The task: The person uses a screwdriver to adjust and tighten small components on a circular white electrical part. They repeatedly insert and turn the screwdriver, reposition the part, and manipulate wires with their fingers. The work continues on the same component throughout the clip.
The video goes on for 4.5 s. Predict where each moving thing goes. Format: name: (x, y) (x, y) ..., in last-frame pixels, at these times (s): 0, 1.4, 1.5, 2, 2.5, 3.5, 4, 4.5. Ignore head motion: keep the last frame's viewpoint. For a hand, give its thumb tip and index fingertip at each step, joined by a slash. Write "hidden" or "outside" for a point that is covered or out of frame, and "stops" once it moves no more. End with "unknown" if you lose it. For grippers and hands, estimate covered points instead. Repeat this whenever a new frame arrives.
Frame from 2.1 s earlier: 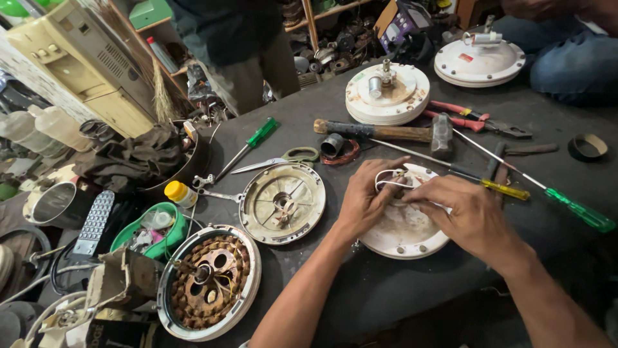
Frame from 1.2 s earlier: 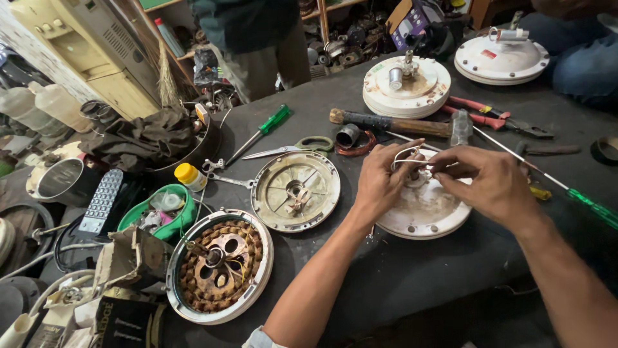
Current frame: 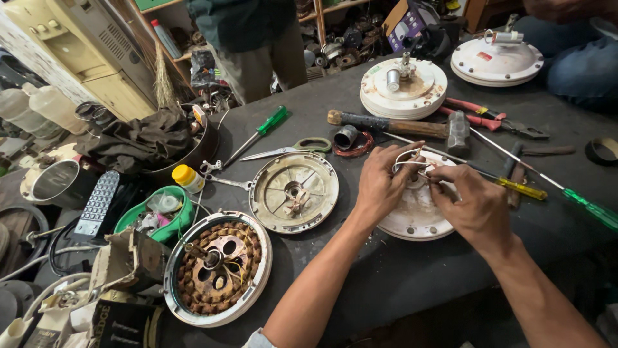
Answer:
left hand: (419, 163)/(424, 140) (419, 162)/(426, 142) (419, 164)/(425, 141) (419, 164)/(426, 142) (419, 164)/(427, 142) (419, 166)/(428, 142) (434, 193)/(425, 136) (434, 189)/(429, 146)
right hand: (431, 186)/(439, 170) (430, 193)/(432, 184) (430, 193)/(431, 182) (432, 191)/(432, 181) (431, 189)/(433, 179) (432, 186)/(433, 177) (432, 184)/(446, 177) (437, 185)/(453, 172)

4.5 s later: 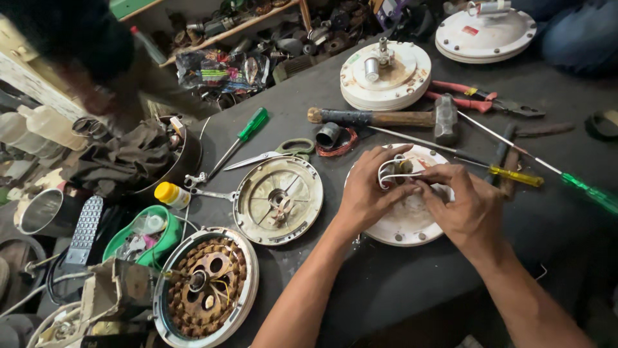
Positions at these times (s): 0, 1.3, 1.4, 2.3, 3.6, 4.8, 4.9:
yellow-handled screwdriver: (500, 171) (495, 165) (497, 167) (453, 187) (449, 178) stops
round white fan motor housing with wires: (403, 196) (428, 184) (425, 183) (416, 186) stops
left hand: (417, 191)/(408, 146) (417, 189)/(418, 146) (413, 187)/(416, 147) (404, 192)/(411, 155) (401, 188)/(405, 151) stops
right hand: (421, 187)/(435, 172) (489, 176)/(488, 159) (490, 175)/(493, 157) (450, 196)/(447, 182) (450, 182)/(443, 173) (448, 179)/(439, 163) (446, 182)/(439, 167)

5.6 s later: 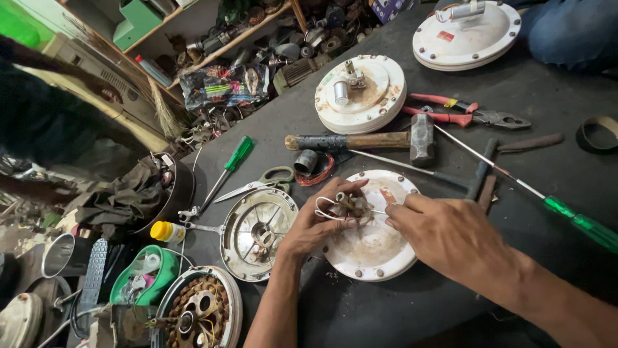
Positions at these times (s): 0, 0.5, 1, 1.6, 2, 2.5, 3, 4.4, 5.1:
yellow-handled screwdriver: (400, 216) (398, 215) (394, 213) (399, 212) (394, 215) (404, 220) (393, 214) (431, 238) (411, 235)
round white fan motor housing with wires: (372, 225) (371, 227) (367, 227) (367, 228) (366, 228) (368, 229) (367, 228) (366, 237) (362, 239)
left hand: (358, 228)/(363, 188) (360, 229)/(365, 186) (358, 232)/(364, 184) (358, 234)/(364, 184) (357, 229)/(363, 184) (357, 231)/(362, 184) (358, 234)/(364, 182) (349, 239)/(377, 189) (345, 243)/(374, 192)
right hand: (396, 226)/(392, 214) (399, 228)/(386, 207) (405, 229)/(379, 207) (403, 227)/(379, 209) (396, 223)/(378, 204) (399, 227)/(378, 202) (399, 226)/(370, 205) (408, 246)/(405, 224) (377, 243)/(380, 219)

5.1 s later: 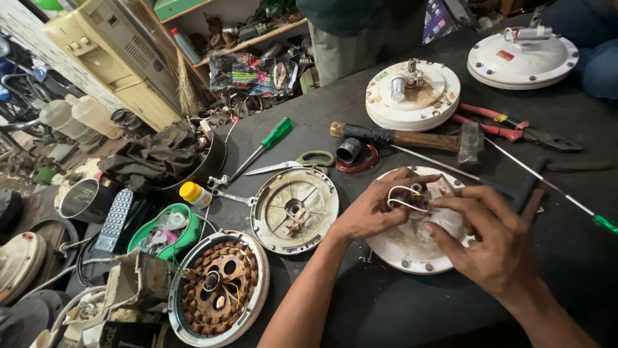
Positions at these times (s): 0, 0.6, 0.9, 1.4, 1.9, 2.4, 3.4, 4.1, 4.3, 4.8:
yellow-handled screwdriver: (469, 222) (471, 220) (474, 214) (466, 211) (467, 206) (472, 201) (469, 203) stops
left hand: (402, 221)/(438, 177) (418, 212)/(417, 156) (421, 212)/(409, 154) (432, 220)/(427, 168) (429, 217)/(438, 177) (424, 218)/(432, 183) (423, 212)/(435, 182) (425, 213)/(434, 179) (425, 211)/(434, 179) (426, 208)/(434, 177)
right hand: (431, 227)/(438, 204) (442, 228)/(440, 214) (447, 217)/(447, 200) (440, 212)/(440, 200) (445, 214)/(436, 210) (448, 204)/(445, 193) (439, 210)/(441, 190) stops

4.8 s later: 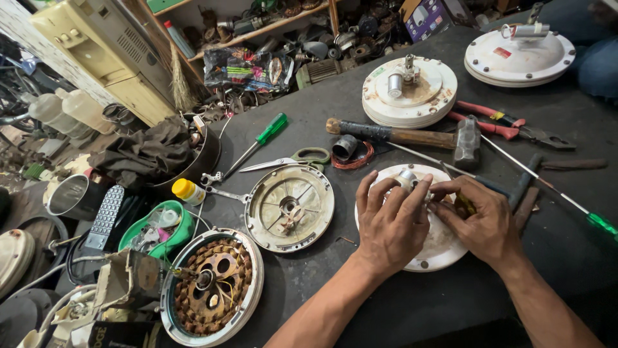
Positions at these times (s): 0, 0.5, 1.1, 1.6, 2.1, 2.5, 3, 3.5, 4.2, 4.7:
yellow-handled screwdriver: (463, 201) (484, 217) (478, 218) (479, 217) (476, 218) (475, 212) stops
round white fan motor housing with wires: (412, 217) (418, 216) (436, 212) stops
left hand: (422, 206)/(430, 175) (418, 210)/(428, 173) (420, 204)/(426, 168) (418, 202)/(423, 167) (416, 200)/(419, 164) (416, 200)/(418, 164) (416, 200)/(418, 163) (415, 201)/(418, 164) (415, 201)/(417, 165) (417, 197)/(422, 167)
right hand: (434, 209)/(434, 188) (473, 224)/(480, 199) (482, 227)/(498, 218) (479, 226)/(494, 219) (472, 227)/(483, 213) (467, 222)/(473, 205) (464, 221)/(467, 203) (468, 220)/(466, 202) (464, 223)/(466, 207) (463, 220)/(465, 200)

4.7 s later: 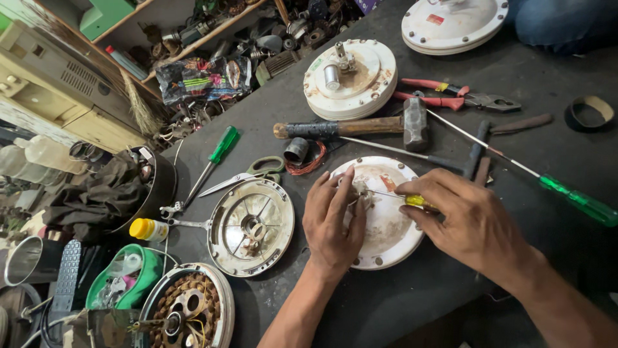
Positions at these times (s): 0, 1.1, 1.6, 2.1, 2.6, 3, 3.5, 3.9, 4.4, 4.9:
yellow-handled screwdriver: (411, 200) (411, 197) (409, 208) (405, 205) (399, 205) (400, 208) (397, 206) (399, 207) (399, 205) (403, 203)
right hand: (404, 213)/(402, 193) (409, 212)/(404, 194) (404, 219)/(404, 205) (398, 214)/(394, 198) (387, 217)/(392, 199) (390, 218)/(390, 196) (388, 221)/(386, 195) (390, 217)/(391, 196) (392, 220)/(385, 191) (392, 215)/(388, 198)

